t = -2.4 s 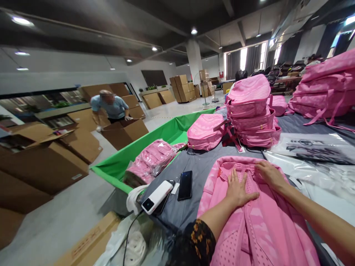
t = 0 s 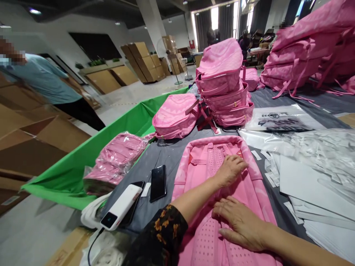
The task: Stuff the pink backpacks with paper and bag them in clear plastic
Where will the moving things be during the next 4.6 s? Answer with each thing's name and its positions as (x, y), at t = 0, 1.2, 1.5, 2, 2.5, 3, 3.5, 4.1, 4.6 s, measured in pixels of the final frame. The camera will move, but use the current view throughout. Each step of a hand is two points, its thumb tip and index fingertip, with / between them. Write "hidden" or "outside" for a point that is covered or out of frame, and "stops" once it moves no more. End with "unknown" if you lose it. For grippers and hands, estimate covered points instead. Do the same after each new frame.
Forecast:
pink backpack: (219, 199) (220, 189) (220, 191) (222, 210) (226, 208) (227, 221) (224, 203) (221, 187) (223, 194)
left hand: (239, 168)/(247, 165) (234, 174)/(242, 175) (234, 173)/(242, 173) (234, 225)/(233, 218) (225, 209)/(225, 200) (237, 236)/(228, 203) (233, 182)/(226, 165) stops
right hand: (217, 235)/(211, 220) (257, 187)/(244, 179) (262, 193)/(257, 197) (222, 211)/(213, 198) outside (223, 223)/(219, 221) unknown

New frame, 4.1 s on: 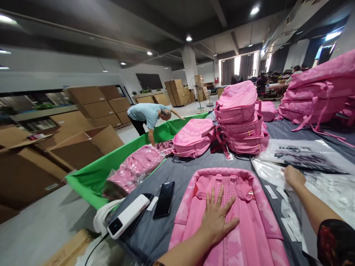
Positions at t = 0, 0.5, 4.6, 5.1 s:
pink backpack: (227, 222) (229, 230) hidden (237, 250)
clear plastic bag: (294, 177) (287, 179) hidden outside
right hand: (283, 169)/(284, 174) (283, 158)/(286, 165) unknown

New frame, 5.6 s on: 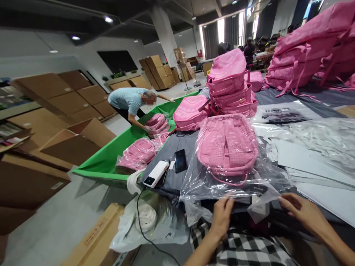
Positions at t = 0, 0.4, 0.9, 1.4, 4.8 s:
clear plastic bag: (229, 161) (228, 162) (227, 160) (228, 159) (236, 166)
dark red barcode tag: (258, 209) (256, 213) (262, 218) (274, 221) hidden
left hand: (229, 195)/(234, 196) (256, 194)/(248, 196) (259, 193)/(251, 198) (276, 209)/(277, 208) (184, 204)/(189, 198)

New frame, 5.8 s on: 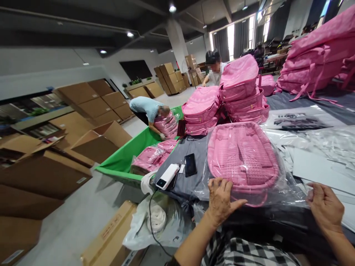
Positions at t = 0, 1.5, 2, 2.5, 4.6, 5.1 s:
left hand: (248, 202)/(233, 187) (238, 181)/(234, 188) (238, 181)/(235, 189) (240, 180)/(238, 187) (222, 175)/(219, 177) (222, 175)/(220, 177)

